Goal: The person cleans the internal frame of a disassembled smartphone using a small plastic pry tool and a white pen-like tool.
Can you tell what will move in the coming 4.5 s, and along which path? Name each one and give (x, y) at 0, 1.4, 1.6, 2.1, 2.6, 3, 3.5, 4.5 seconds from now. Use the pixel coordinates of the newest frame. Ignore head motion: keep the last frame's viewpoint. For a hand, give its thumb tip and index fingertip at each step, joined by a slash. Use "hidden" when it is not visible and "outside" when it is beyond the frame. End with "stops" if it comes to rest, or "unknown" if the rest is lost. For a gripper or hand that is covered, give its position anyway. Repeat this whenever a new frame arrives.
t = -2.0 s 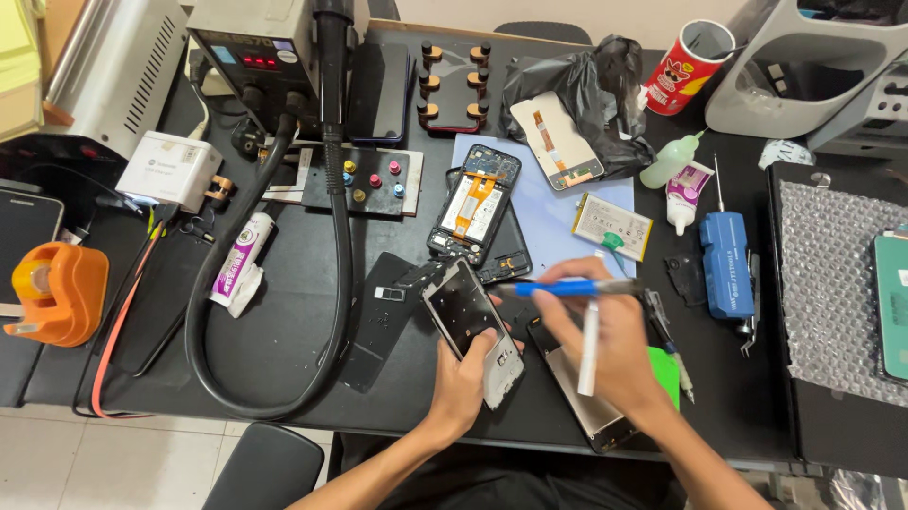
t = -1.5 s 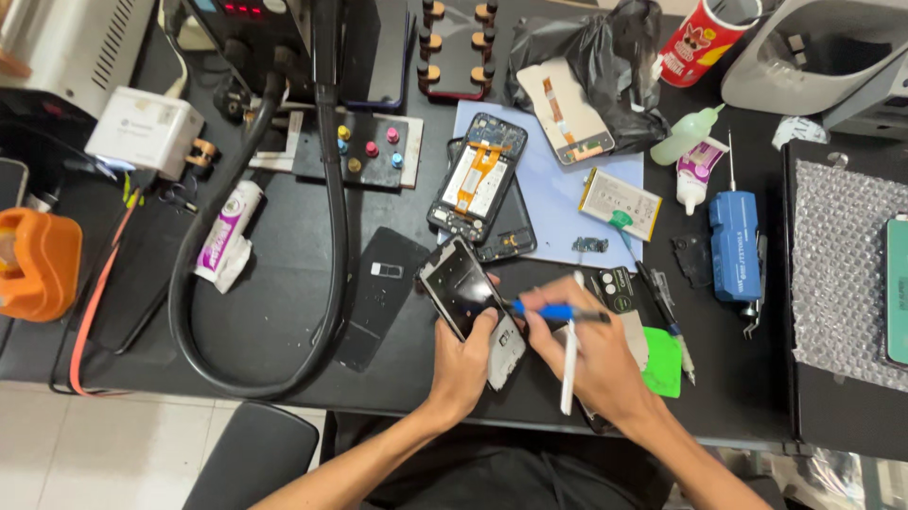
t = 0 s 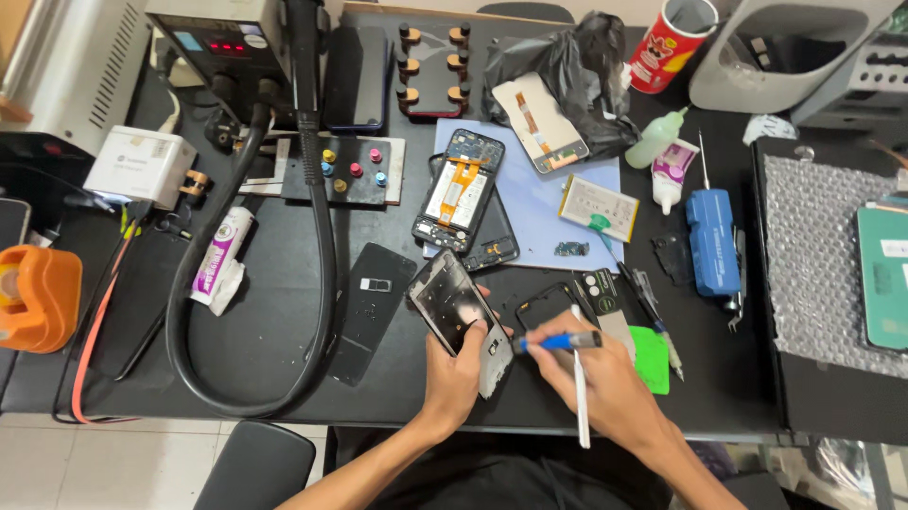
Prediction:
silver and black phone mid-frame: (460, 322) (455, 320) (452, 321) (439, 323) (421, 325) (418, 325) (424, 336) (460, 374)
white-silver pen-like blade tool: (580, 385) (619, 369) (696, 334) (680, 377) (549, 425) (551, 419) (557, 439) (558, 415)
blue pen-shaped tool: (559, 341) (613, 306) (680, 292) (669, 289) (667, 299) stops
left hand: (481, 321)/(485, 294) (476, 320)/(479, 293) (474, 321)/(476, 293) (465, 324)/(456, 286) (454, 324)/(424, 288) (450, 324)/(424, 290) (459, 341)/(433, 291) (496, 362)/(462, 331)
right hand: (538, 356)/(537, 344) (598, 342)/(601, 315) (663, 316)/(685, 295) (671, 324)/(683, 291) (523, 404)/(524, 386) (526, 404)/(533, 391) (527, 415)/(520, 383) (532, 388)/(539, 367)

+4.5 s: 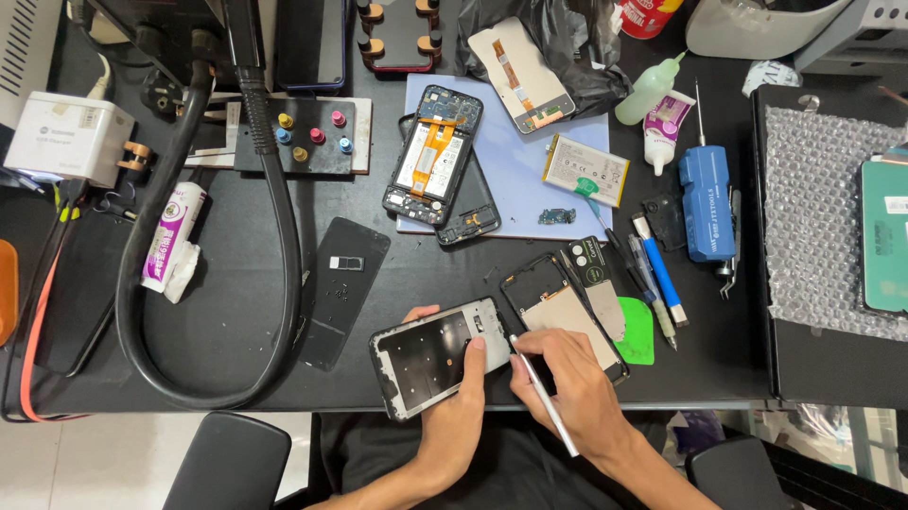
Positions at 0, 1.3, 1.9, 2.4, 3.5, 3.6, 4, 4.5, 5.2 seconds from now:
silver and black phone mid-frame: (440, 356) (440, 357) (437, 349) (431, 332) (445, 342) (445, 342) (445, 344) (436, 322) (428, 297)
white-silver pen-like blade tool: (543, 394) (544, 393) (543, 389) (547, 381) (557, 384) (557, 383) (556, 384) (552, 386) (561, 381)
left hand: (478, 342)/(441, 310) (478, 342)/(443, 312) (469, 340)/(437, 304) (462, 332)/(435, 293) (476, 335)/(458, 299) (477, 337)/(459, 301) (479, 338)/(463, 302) (470, 331)/(449, 290) (454, 313)/(450, 279)

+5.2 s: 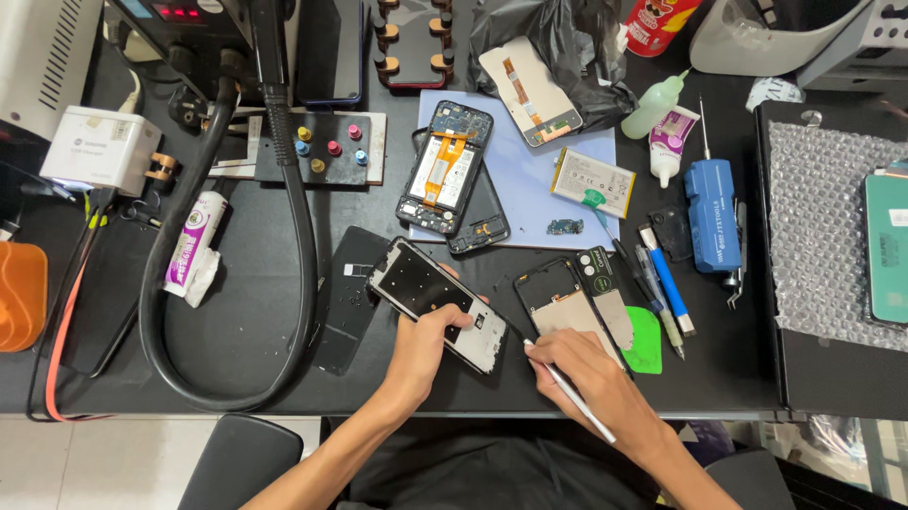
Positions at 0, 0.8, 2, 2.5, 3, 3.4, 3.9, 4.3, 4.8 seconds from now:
silver and black phone mid-frame: (437, 303) (459, 343) (438, 298) (438, 297) (439, 296) (438, 298) (451, 314) stops
white-silver pen-like blade tool: (567, 388) (561, 406) (567, 387) (567, 381) (568, 378) (569, 377) (569, 408) (565, 423) (557, 419)
left hand: (462, 320)/(458, 286) (485, 345)/(480, 309) (464, 315)/(463, 289) (463, 313)/(463, 283) (462, 313)/(461, 277) (462, 314)/(463, 280) (464, 298)/(474, 288) stops
right hand: (538, 373)/(536, 353) (529, 379)/(538, 362) (538, 367)/(539, 354) (537, 367)/(539, 353) (536, 364)/(535, 350) (535, 363)/(535, 349) (537, 386)/(541, 372) (538, 399)/(539, 385) (530, 397)/(533, 381)

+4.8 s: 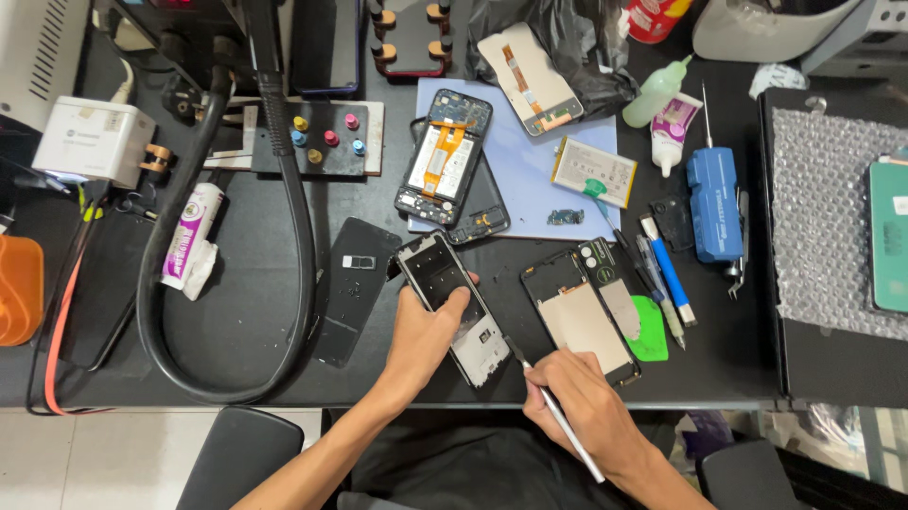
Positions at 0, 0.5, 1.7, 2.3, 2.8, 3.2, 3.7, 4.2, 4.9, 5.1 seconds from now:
white-silver pen-like blade tool: (558, 414) (551, 407) (562, 398) (565, 393) (561, 399) (562, 401) (560, 394) (569, 389) hidden hidden
left hand: (462, 290)/(474, 283) (466, 289)/(475, 284) (473, 289)/(483, 278) (474, 290)/(484, 281) (473, 291)/(484, 280) (473, 290)/(485, 281) (474, 290)/(483, 279) (473, 290)/(483, 281) (475, 285)/(486, 268) (478, 289)/(494, 272)
right hand: (531, 391)/(534, 375) (526, 382)/(528, 365) (528, 378)/(532, 364) (526, 371)/(528, 362) (526, 376)/(532, 368) (526, 376)/(532, 367) (522, 375)/(527, 362) (529, 370)/(535, 363) (590, 419)/(568, 409) (604, 411)/(586, 400)

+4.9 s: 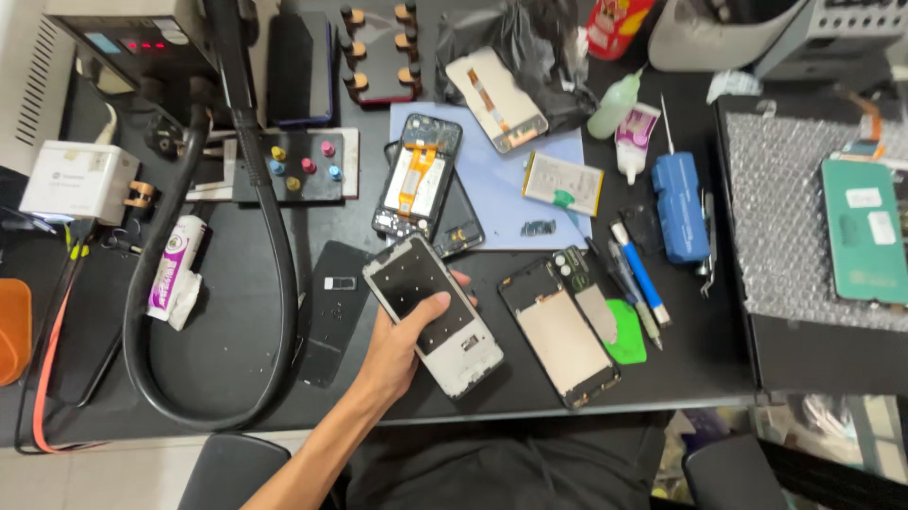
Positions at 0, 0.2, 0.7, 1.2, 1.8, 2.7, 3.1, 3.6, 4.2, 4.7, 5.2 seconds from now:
silver and black phone mid-frame: (433, 315) (432, 316) (428, 328) (461, 378) (462, 404) stops
white-silver pen-like blade tool: hidden hidden hidden (689, 406) (625, 348) (635, 378) (641, 406) (622, 414) (624, 419) (615, 420) (610, 414)
left hand: (445, 297)/(456, 279) (448, 300)/(464, 283) (423, 279)/(489, 301) (444, 285)/(527, 381) (468, 317)/(528, 424) (456, 314)/(524, 402) (452, 315)/(524, 401) stops
right hand: (557, 419)/(537, 411) (570, 410)/(553, 401) (584, 419)/(572, 407) (617, 335)/(601, 331) (573, 324)/(565, 318) (584, 343)/(588, 325) (564, 371)/(573, 350) (557, 371)/(567, 362) (560, 376)/(565, 364) (565, 382)/(558, 371) (564, 384)/(567, 373)

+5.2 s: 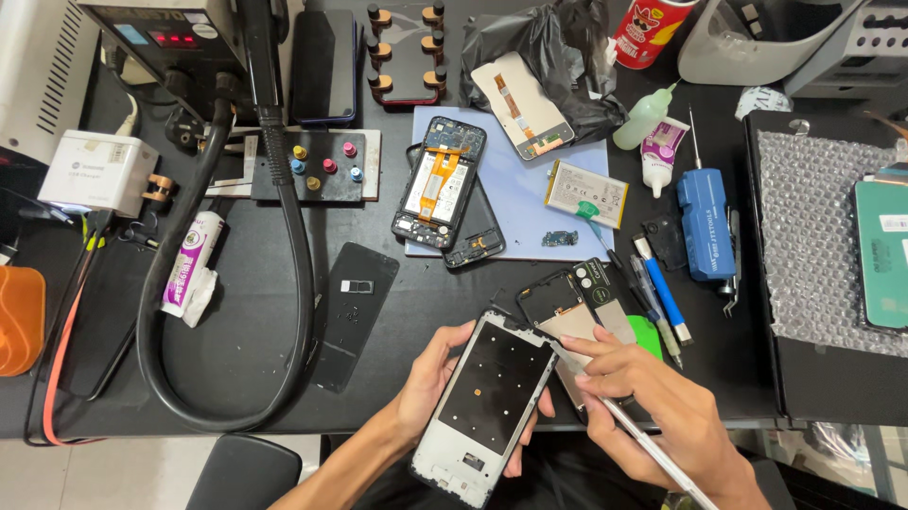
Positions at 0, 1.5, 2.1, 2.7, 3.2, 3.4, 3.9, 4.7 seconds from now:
silver and black phone mid-frame: (485, 408) (487, 415) (490, 415) (491, 419) (496, 431) (491, 439) (480, 463) (488, 465)
white-silver pen-like blade tool: (636, 432) (640, 434) (631, 442) (625, 435) (630, 434) (643, 426) (664, 408) (641, 399)
left hand: (471, 321)/(542, 408) (480, 330)/(546, 421) (481, 330)/(546, 418) (487, 334)/(548, 421) (502, 350)/(547, 449) (503, 360)/(538, 464) (517, 394)/(529, 473) (518, 399)/(540, 475)
right hand: (588, 398)/(592, 387) (573, 395)/(582, 382) (574, 398)/(578, 390) (569, 399)/(572, 388) (566, 399)/(570, 385) (581, 411)/(580, 394) (606, 420)/(607, 412) (589, 421)/(582, 405)

